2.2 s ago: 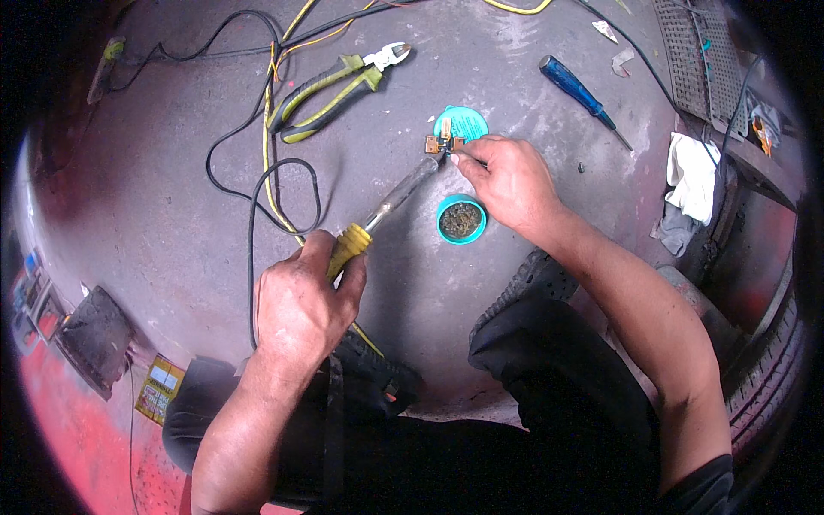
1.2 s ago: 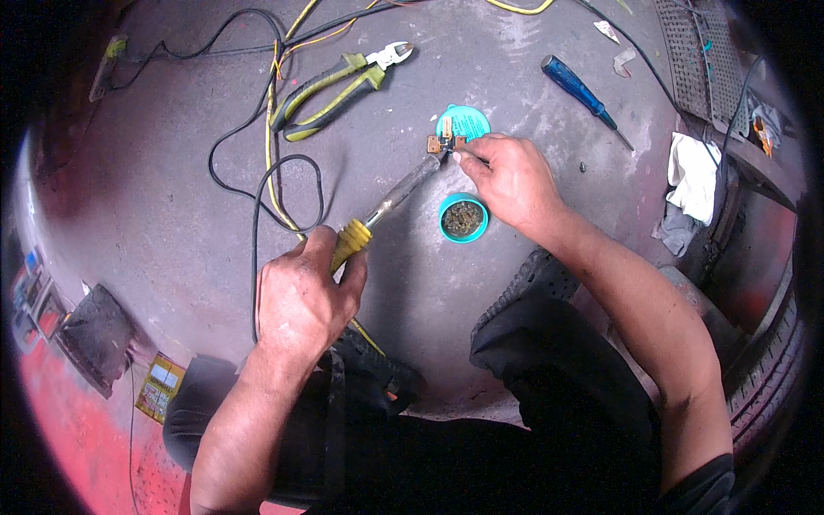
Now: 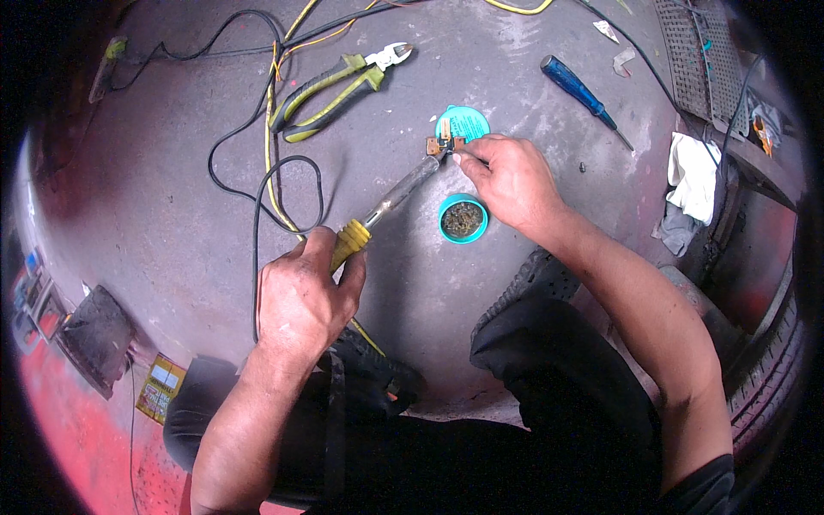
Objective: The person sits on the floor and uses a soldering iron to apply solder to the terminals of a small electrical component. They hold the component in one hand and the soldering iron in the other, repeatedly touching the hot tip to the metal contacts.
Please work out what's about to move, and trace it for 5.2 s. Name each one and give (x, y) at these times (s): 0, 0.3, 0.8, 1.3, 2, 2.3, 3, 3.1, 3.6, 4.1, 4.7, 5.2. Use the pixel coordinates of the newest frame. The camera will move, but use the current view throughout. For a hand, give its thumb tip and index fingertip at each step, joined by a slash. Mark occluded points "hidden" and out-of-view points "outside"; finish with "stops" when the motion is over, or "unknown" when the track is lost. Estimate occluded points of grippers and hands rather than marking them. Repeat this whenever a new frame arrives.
soldering iron with yellow handle: (371, 220) (369, 220) (349, 223) (335, 216) (320, 225) (320, 248) (363, 256) (363, 256) (279, 200) (313, 205) (320, 209) (331, 230)
small electrical component with copper contacts: (444, 142) (444, 143) (445, 144) (445, 144) (498, 163) (514, 164) (513, 172) (511, 172) (474, 120) (460, 118) (467, 110) (468, 122)
left hand: (355, 258)/(330, 253) (354, 258)/(329, 255) (333, 271)/(309, 259) (322, 255)/(300, 252) (309, 275)/(277, 260) (306, 292)/(269, 272) (340, 294)/(309, 270) (340, 293)/(310, 270) (291, 248)/(266, 247) (317, 245)/(295, 253) (325, 256)/(298, 264) (321, 275)/(289, 259)
right hand: (462, 159)/(466, 155) (462, 159)/(467, 157) (502, 149)/(506, 151) (474, 154)/(465, 134) (522, 157)/(511, 143) (537, 160)/(519, 135) (531, 166)/(516, 146) (528, 166)/(514, 144) (481, 134)/(493, 134) (484, 118)/(482, 103) (485, 123)/(491, 118) (488, 143)/(487, 153)

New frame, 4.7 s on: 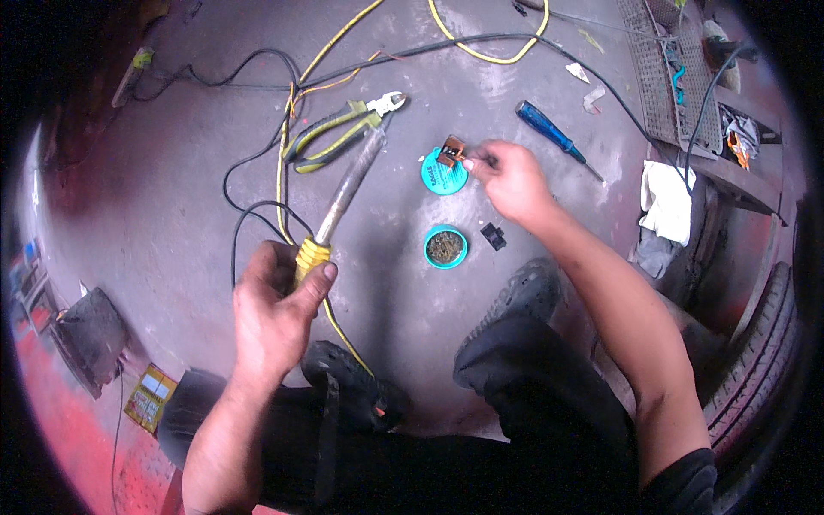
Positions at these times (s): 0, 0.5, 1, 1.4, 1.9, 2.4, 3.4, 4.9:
soldering iron with yellow handle: (326, 230) (333, 248) (312, 251) (324, 264) (327, 267) (321, 263) (340, 276) (339, 277)
small electrical component with copper contacts: (452, 152) (449, 163) (471, 194) (469, 206) (464, 210) (462, 192) (459, 196) (454, 192)
left hand: (328, 270)/(303, 276) (323, 286)/(297, 270) (305, 288)/(281, 260) (309, 293)/(293, 264) (313, 296)/(299, 267) (316, 302)/(294, 274) (331, 307)/(310, 280) (333, 312)/(311, 285)
right hand: (468, 164)/(474, 159) (466, 180)/(466, 189) (498, 201)/(499, 198) (496, 211)/(502, 210) (491, 214)/(497, 211) (479, 207)/(483, 218) (471, 213)/(471, 226) (465, 215)/(462, 223)

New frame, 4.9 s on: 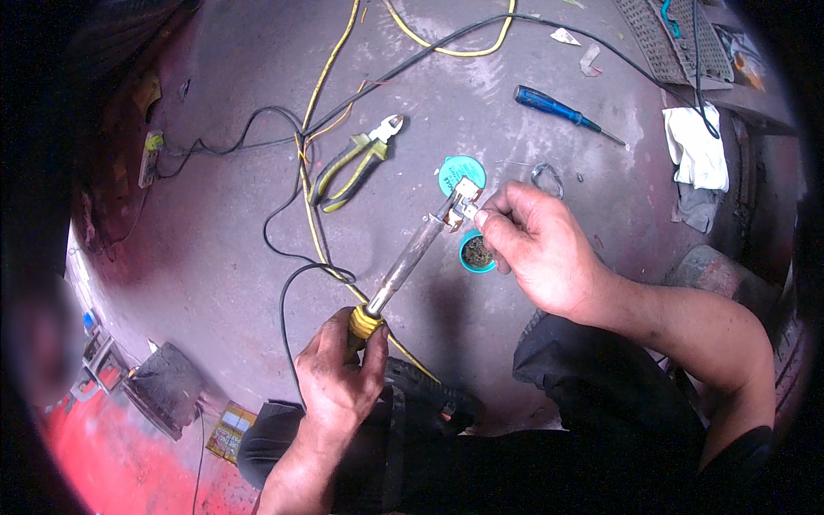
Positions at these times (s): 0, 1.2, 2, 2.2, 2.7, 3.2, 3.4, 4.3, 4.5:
soldering iron with yellow handle: (379, 301) (378, 301) (374, 301) (374, 300) (376, 302) (375, 302) (375, 302) (376, 302) (355, 305)

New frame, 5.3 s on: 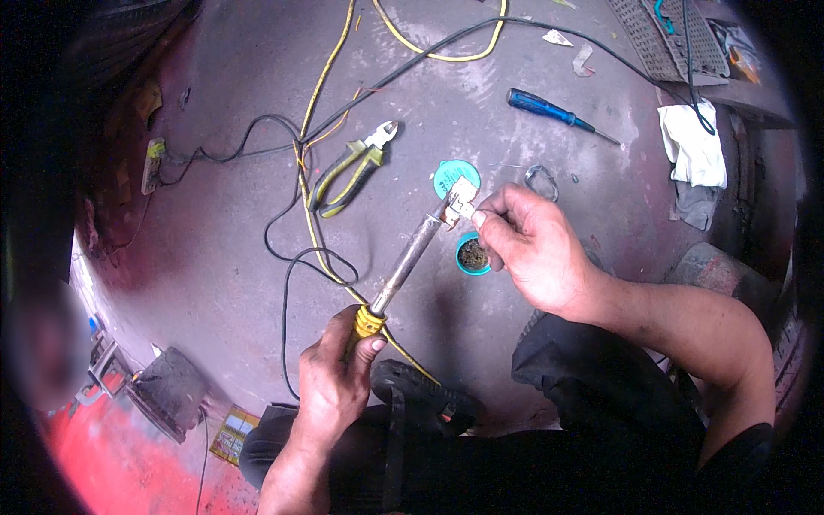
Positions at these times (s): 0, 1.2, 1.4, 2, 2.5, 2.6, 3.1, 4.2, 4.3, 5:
left hand: (381, 339)/(359, 311) (377, 337)/(352, 309) (376, 337)/(352, 309) (373, 340)/(352, 309) (375, 341)/(353, 309) (376, 341)/(354, 309) (377, 340)/(353, 309) (376, 341)/(351, 310) (372, 342)/(348, 309) (367, 334)/(341, 309)
right hand: (474, 219)/(480, 229) (476, 220)/(479, 227) (479, 223)/(478, 226) (487, 227)/(487, 224) (486, 228)/(492, 232) (485, 228)/(490, 232) (486, 230)/(492, 233) (482, 223)/(488, 231) stops

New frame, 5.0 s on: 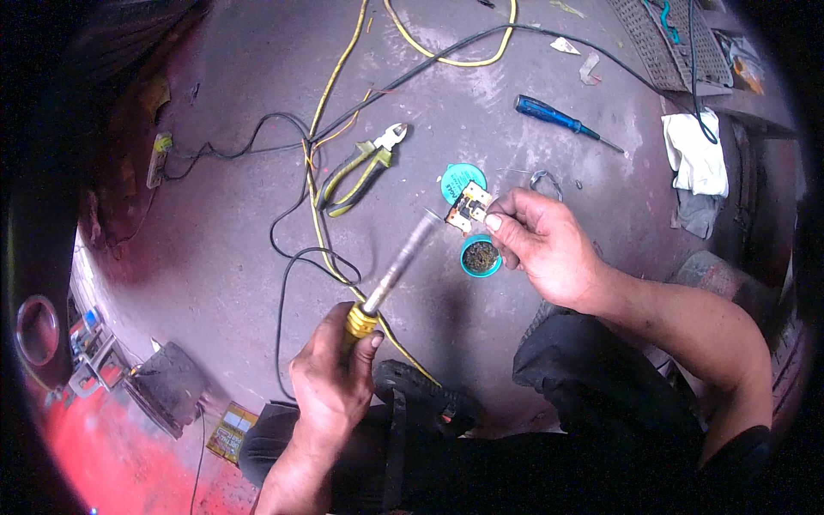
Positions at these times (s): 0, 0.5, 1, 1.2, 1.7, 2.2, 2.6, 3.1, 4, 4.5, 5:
soldering iron with yellow handle: (375, 300) (340, 251) (347, 254) (352, 250) (341, 293) (285, 296) (339, 329) (356, 328) stops
small electrical component with copper contacts: (469, 206) (420, 259) (424, 267) (425, 267) (465, 194) (484, 232) (480, 248) (477, 247) stops
left hand: (371, 333)/(346, 308) (390, 291)/(385, 286) (393, 295)/(391, 298) (382, 291)/(377, 301) (325, 328)/(309, 312) (287, 336)/(257, 314) (330, 358)/(302, 342) (342, 359)/(315, 339) stops
right hand: (487, 223)/(485, 228) (439, 270)/(432, 271) (437, 282)/(428, 280) (443, 279)/(444, 278) (492, 194)/(490, 194) (501, 213)/(493, 218) (496, 230)/(486, 234) (493, 228)/(484, 227) (489, 229)/(484, 232) stops

